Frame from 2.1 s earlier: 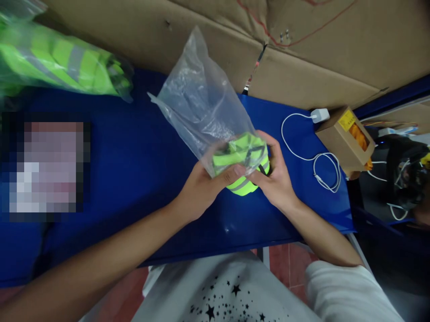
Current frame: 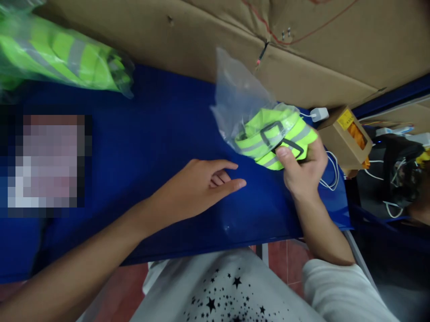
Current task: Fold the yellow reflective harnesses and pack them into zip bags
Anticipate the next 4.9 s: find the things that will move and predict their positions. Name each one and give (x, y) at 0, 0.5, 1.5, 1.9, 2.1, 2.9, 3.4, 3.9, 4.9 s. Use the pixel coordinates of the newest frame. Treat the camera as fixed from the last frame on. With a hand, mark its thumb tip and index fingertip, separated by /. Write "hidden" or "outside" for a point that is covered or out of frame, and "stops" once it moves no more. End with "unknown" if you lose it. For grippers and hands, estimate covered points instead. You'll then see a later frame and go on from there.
yellow reflective harness with black buckles: (275, 138) (249, 182) (306, 222) (260, 203) (257, 198) (254, 207) (242, 203) (242, 202) (234, 210)
clear zip bag: (245, 103) (204, 118) (293, 234) (225, 227) (234, 214) (243, 213) (235, 208) (239, 202) (235, 202)
left hand: (245, 181)/(246, 168) (236, 173)/(247, 149) (331, 265)/(296, 233) (281, 218)/(262, 157) (271, 212)/(259, 159) (270, 193)/(264, 178) (269, 173)/(260, 151) (258, 166)/(259, 146) (267, 198)/(253, 155)
right hand: (270, 154)/(286, 127) (248, 191)/(246, 171) (320, 237)/(297, 209) (260, 183)/(261, 179) (261, 189)/(265, 183) (277, 197)/(242, 172) (265, 196)/(253, 166) (260, 208)/(252, 182) (265, 195)/(260, 188)

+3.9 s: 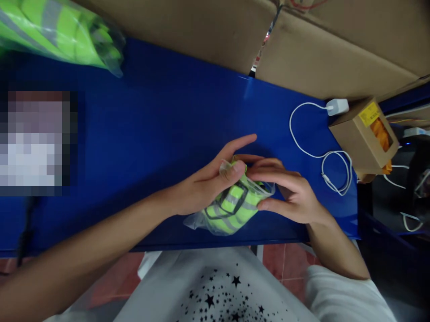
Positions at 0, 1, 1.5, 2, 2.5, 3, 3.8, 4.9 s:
yellow reflective harness with black buckles: (232, 202) (224, 209) (226, 197) (228, 197) (227, 205) (224, 217) (224, 218) (221, 220)
clear zip bag: (228, 202) (225, 201) (229, 189) (231, 189) (232, 199) (233, 211) (232, 211) (229, 214)
left hand: (253, 162)/(259, 139) (261, 200)/(253, 148) (244, 147)/(252, 151) (244, 150)/(243, 162) (255, 186)/(256, 176) (257, 196)/(253, 199) (252, 181)/(252, 178) (251, 176)/(247, 180)
right hand: (253, 210)/(246, 180) (261, 196)/(255, 188) (276, 172)/(269, 164) (268, 170)/(269, 170) (278, 182)/(255, 186) (256, 187)/(252, 164) (253, 187)/(255, 183) (251, 188)/(248, 185)

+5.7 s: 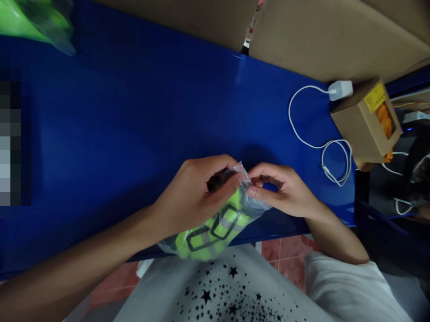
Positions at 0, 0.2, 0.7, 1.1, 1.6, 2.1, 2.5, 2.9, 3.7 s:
yellow reflective harness with black buckles: (214, 227) (213, 217) (211, 219) (210, 218) (210, 209) (213, 217) (222, 215) (233, 223) (228, 257)
clear zip bag: (218, 220) (215, 208) (214, 210) (211, 209) (210, 200) (213, 210) (220, 209) (232, 217) hidden
left hand: (244, 175)/(243, 182) (239, 165)/(235, 172) (241, 169)/(238, 176) (241, 176)/(237, 180) (241, 173)/(237, 175) (248, 179)/(245, 183) (251, 179)/(255, 185) (241, 166)/(256, 164) (233, 197)/(246, 168)
right hand: (247, 195)/(246, 188) (250, 191)/(251, 183) (249, 185)/(252, 181) (247, 187)/(251, 185) (251, 187)/(254, 181) (248, 195)/(250, 185) (253, 189)/(253, 187) (256, 181)/(257, 184) (241, 171)/(239, 146)

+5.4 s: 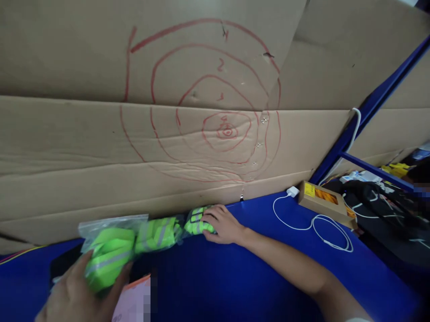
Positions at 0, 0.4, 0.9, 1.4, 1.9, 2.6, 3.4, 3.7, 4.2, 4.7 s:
yellow reflective harness with black buckles: (199, 222) (199, 219) (210, 218) stops
clear zip bag: (198, 222) (198, 220) (210, 219) stops
yellow reflective harness: hidden (122, 245) (232, 267) (221, 273) (217, 293) (206, 276) (207, 270) (204, 267) (204, 266) (206, 263)
clear zip bag: hidden (124, 241) (238, 279) (228, 283) (225, 313) (214, 294) (217, 293) (215, 287) stops
right hand: (202, 233)/(199, 220) (207, 225)/(199, 219) (244, 232)/(230, 232) (240, 247)/(236, 247) (229, 281)/(232, 274) (229, 277)/(230, 273) (221, 283)/(234, 289) (225, 271)/(230, 281) (219, 290)/(227, 295) (220, 283)/(227, 292)

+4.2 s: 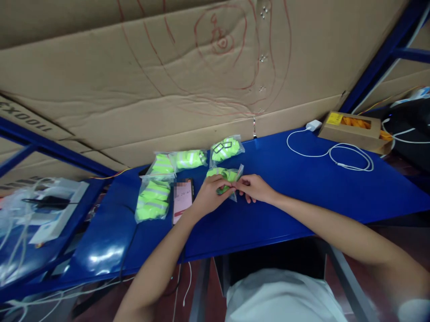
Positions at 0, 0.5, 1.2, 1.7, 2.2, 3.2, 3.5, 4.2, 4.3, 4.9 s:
yellow reflective harness with black buckles: (226, 149) (226, 149) (226, 149) (226, 149) (226, 149) (226, 149) (226, 149) (232, 157) (229, 161) (233, 165)
clear zip bag: (226, 149) (226, 149) (226, 149) (226, 149) (226, 149) (226, 149) (226, 149) (228, 158) (224, 163) (228, 169)
yellow reflective harness: (222, 178) (225, 176) (226, 177) (225, 173) (228, 167) (279, 142) (274, 139) stops
clear zip bag: (224, 179) (225, 179) (225, 180) (224, 176) (215, 171) (302, 86) (311, 105) (299, 137) stops
left hand: (234, 188)/(233, 188) (236, 190)/(236, 190) (236, 192)/(231, 192) (217, 177)/(213, 183) unknown
right hand: (230, 184)/(238, 191) (231, 182)/(238, 189) (231, 187)/(235, 191) (235, 185)/(243, 189) (239, 166)/(242, 169) (322, 41)/(330, 42) (346, 86)/(359, 80) (240, 159)/(237, 150) (239, 165)/(237, 156) (225, 191)/(234, 186)

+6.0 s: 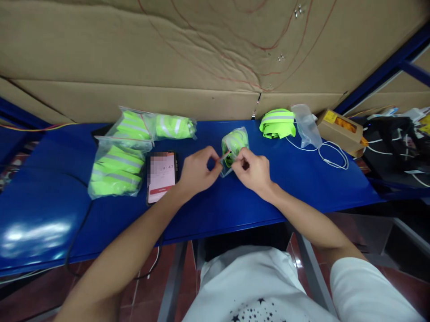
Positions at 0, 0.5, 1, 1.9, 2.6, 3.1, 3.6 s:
yellow reflective harness with black buckles: (236, 146) (228, 138) (249, 132) (259, 143) stops
clear zip bag: (234, 149) (218, 138) (253, 92) (312, 121) (323, 118) stops
yellow reflective harness: (175, 126) (175, 126) (170, 125) (209, 134) (218, 144) (228, 153) (232, 151)
clear zip bag: (173, 126) (173, 126) (168, 125) (207, 134) (215, 140) (225, 158) (229, 156)
left hand: (220, 159)/(217, 161) (199, 135)/(196, 137) (188, 131)/(185, 127) (200, 144)/(194, 128) (191, 136)/(199, 134) (222, 163)/(220, 161) (229, 166)/(223, 165)
right hand: (236, 162)/(241, 165) (238, 139)/(236, 142) (279, 60)/(276, 62) (322, 113)/(322, 114) (229, 161)/(225, 163) (223, 170)/(226, 162) (225, 168)/(226, 170)

